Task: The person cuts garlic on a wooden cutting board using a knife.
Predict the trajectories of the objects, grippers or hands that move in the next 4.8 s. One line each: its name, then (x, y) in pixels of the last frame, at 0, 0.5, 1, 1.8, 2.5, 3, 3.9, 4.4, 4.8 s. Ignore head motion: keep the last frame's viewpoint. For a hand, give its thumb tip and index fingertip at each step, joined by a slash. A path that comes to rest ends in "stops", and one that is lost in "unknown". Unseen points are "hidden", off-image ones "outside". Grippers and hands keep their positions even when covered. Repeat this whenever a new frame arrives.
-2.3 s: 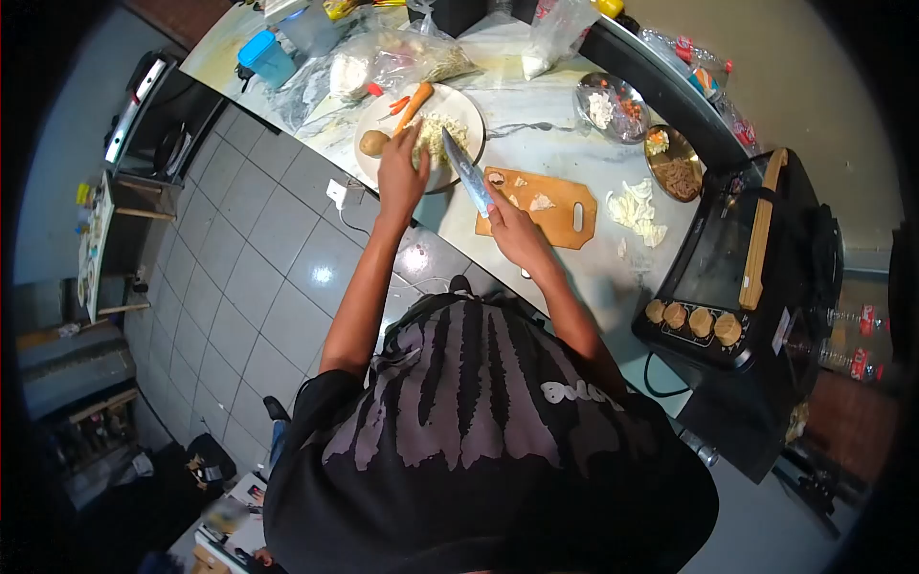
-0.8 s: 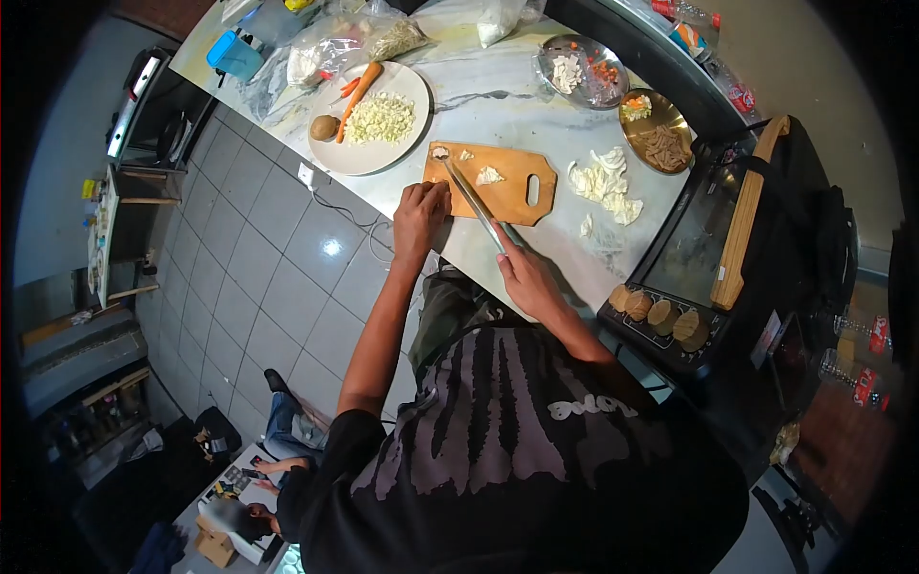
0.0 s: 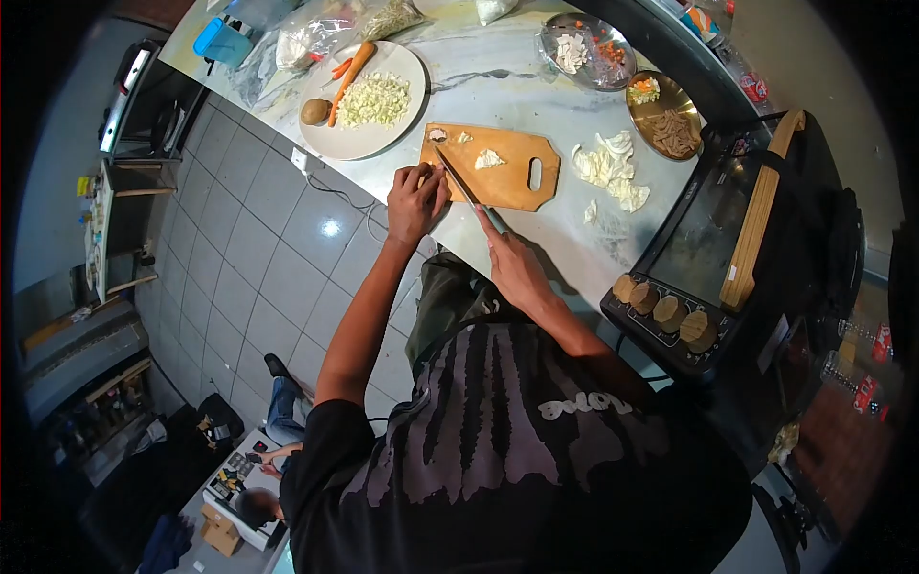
large kitchen knife: (475, 202) (473, 193) (460, 197) (458, 199) (454, 197) (457, 197) (453, 192) (446, 197) (449, 189)
left hand: (440, 180)/(442, 162) (442, 175)/(442, 165) (437, 171)/(434, 156) (437, 179)/(438, 166) (435, 176)/(434, 167) (433, 172)/(432, 165) (431, 174)/(428, 167) (434, 172)/(420, 164) (435, 169)/(429, 152)
right hand: (492, 245)/(481, 203) (496, 237)/(476, 190) (476, 240)/(471, 202) (474, 247)/(466, 200) (466, 242)/(463, 200) (467, 246)/(464, 200) (462, 238)/(459, 194) (460, 238)/(454, 197) (462, 227)/(463, 188)

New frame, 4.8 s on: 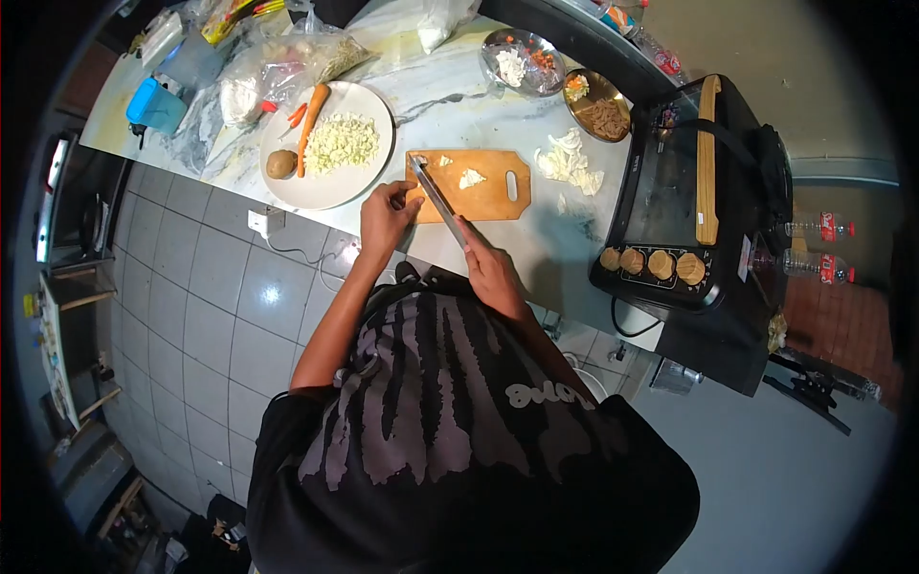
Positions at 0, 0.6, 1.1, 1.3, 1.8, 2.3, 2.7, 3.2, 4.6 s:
large kitchen knife: (447, 214) (451, 206) (474, 217) (475, 224) (455, 237) (389, 192) (382, 194) (518, 195) (483, 169)
pale garlic clove: (445, 161) (445, 161) (445, 161) (445, 161) (445, 161) (445, 161) (445, 161) (446, 160) (456, 215)
left hand: (422, 198)/(410, 184) (432, 178)/(434, 178) (423, 187)/(423, 151) (419, 189)/(417, 153) (428, 186)/(428, 171) (336, 157)/(333, 128) (341, 172)/(325, 132) (450, 166)/(446, 148) (454, 219)/(451, 206)
right hand: (466, 246)/(460, 209) (473, 234)/(470, 200) (495, 246)/(491, 213) (494, 253)/(491, 218) (467, 259)/(465, 225) (399, 203)/(389, 174) (399, 208)/(389, 177) (516, 217)/(526, 187) (461, 208)/(475, 201)

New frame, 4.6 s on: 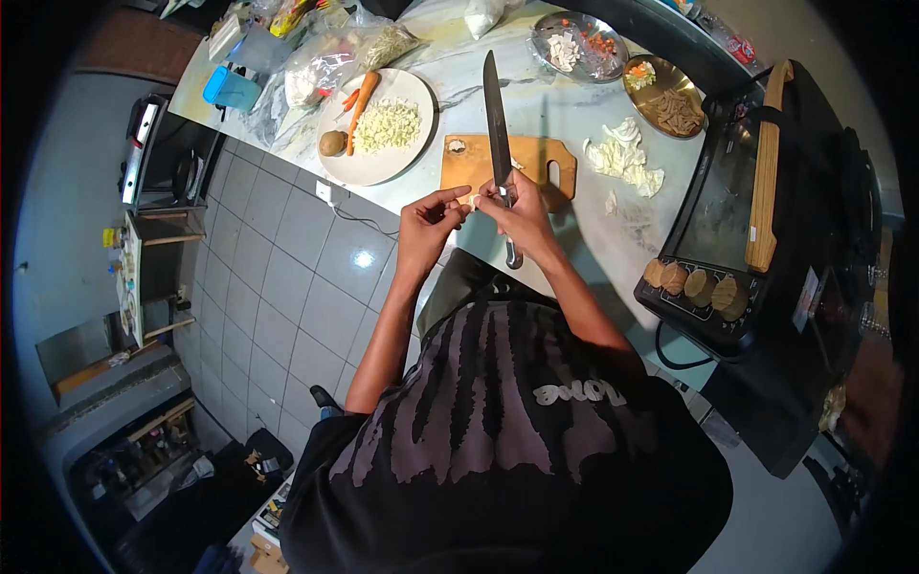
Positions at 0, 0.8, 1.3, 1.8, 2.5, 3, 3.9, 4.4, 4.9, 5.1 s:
large kitchen knife: (501, 155) (501, 128) (513, 143) (517, 169) (488, 197) (481, 199) (478, 201) (478, 192) (477, 194) (480, 200)
pale garlic clove: (471, 201) (464, 158) (474, 170) stops
left hand: (468, 205)/(468, 191) (453, 157)/(457, 159) (471, 167)/(470, 163) (471, 168)/(471, 162) (476, 166)/(477, 158) (471, 174)/(472, 168) (457, 189)/(474, 168) (464, 182)/(472, 170) (468, 171)/(474, 164) (467, 172)/(472, 165)
right hand: (475, 194)/(493, 187) (466, 152)/(479, 152) (479, 169)/(496, 162) (491, 192)/(512, 184) (483, 239)/(496, 207) (477, 245)/(487, 216) (473, 241)/(481, 212) (475, 240)/(481, 208) (477, 236)/(483, 201) (478, 244)/(486, 212)

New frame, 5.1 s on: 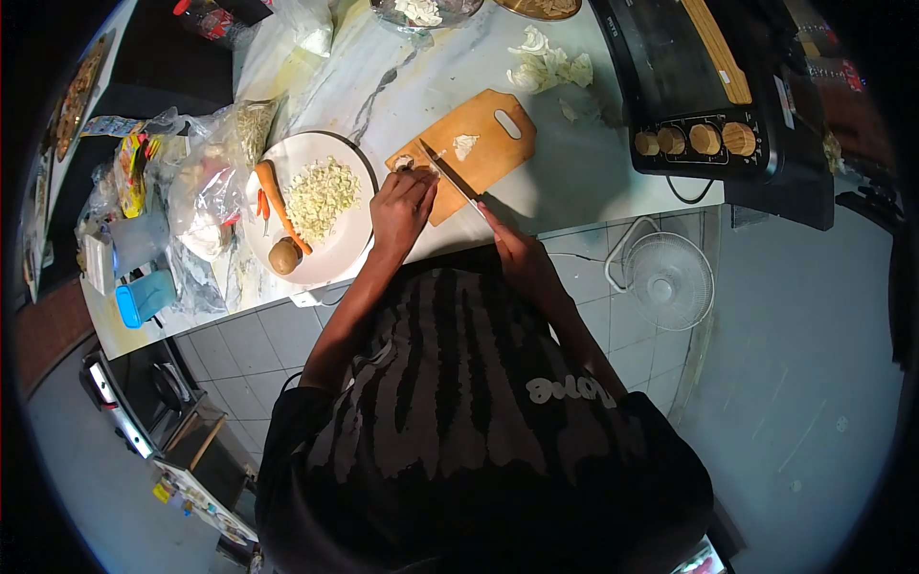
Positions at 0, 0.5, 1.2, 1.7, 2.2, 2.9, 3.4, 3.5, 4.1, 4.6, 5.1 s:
large kitchen knife: (467, 195) (463, 195) (459, 190) (457, 190) (462, 189) (461, 190) (457, 188) (455, 186) (475, 146) (470, 168) (471, 189)
right hand: (498, 233)/(482, 201) (492, 232)/(477, 200) (483, 222)/(471, 188) (484, 226)/(470, 193) (491, 223)/(475, 190) (492, 223)/(475, 193) (492, 221)/(472, 188) (492, 217)/(469, 183) (502, 183)/(491, 148) (502, 200)/(488, 172) (499, 221)/(482, 196)

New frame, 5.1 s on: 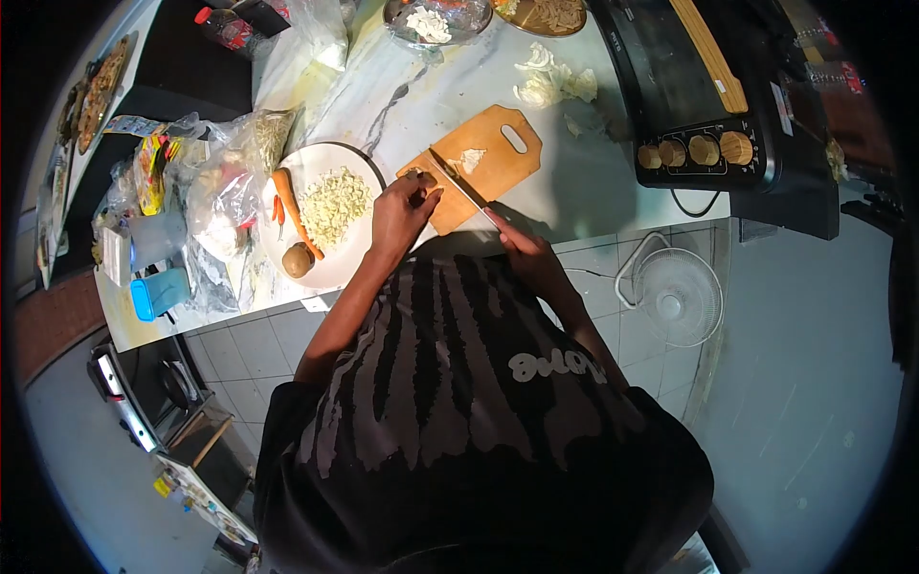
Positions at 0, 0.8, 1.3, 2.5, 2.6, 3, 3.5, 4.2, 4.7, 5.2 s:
left hand: (437, 190)/(431, 181) (441, 188)/(431, 183) (443, 187)/(434, 181) (442, 183)/(408, 183) (439, 185)/(405, 184) (442, 186)/(407, 189) (442, 188)/(404, 190) (441, 188)/(404, 192) (443, 187)/(404, 191) (443, 187)/(420, 185)

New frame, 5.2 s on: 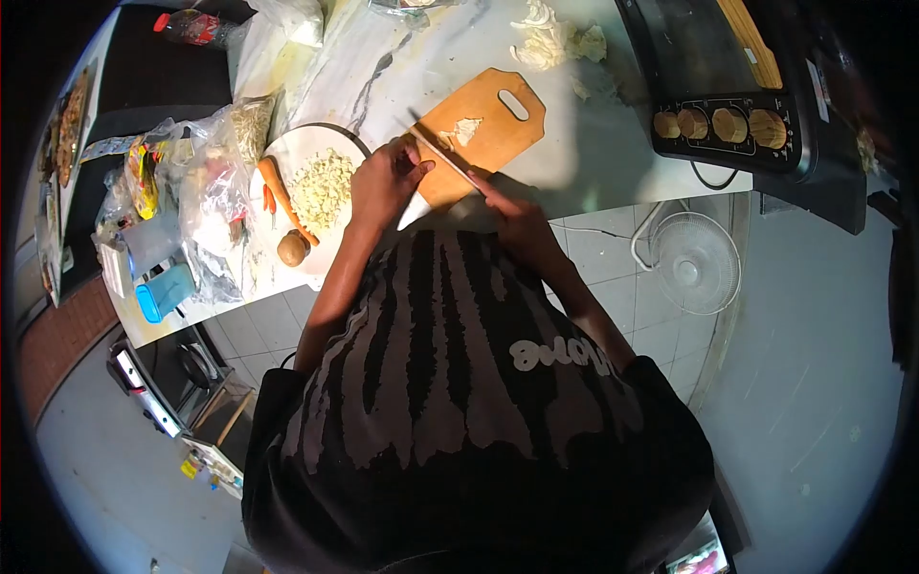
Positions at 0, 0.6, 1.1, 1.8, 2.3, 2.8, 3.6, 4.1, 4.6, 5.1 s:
large kitchen knife: (462, 172) (505, 147) (480, 152) (502, 162) (469, 183) (464, 189) stops
thin garlic slice: hidden hidden (444, 147) (446, 145) (437, 163) (435, 167) stops
left hand: (436, 163)/(411, 162) (437, 157)/(433, 144) (340, 176)/(341, 169) (441, 154)/(441, 145) (437, 180)/(431, 167) (449, 211)/(432, 164) (446, 216)/(428, 170) stops
right hand: (492, 204)/(475, 175) (525, 178)/(518, 153) (506, 180)/(496, 154) (523, 193)/(518, 169) (499, 216)/(485, 185) (493, 226)/(477, 193) (489, 229)/(474, 197) (491, 224)/(478, 189) (491, 220)/(472, 189) (493, 215)/(470, 188)

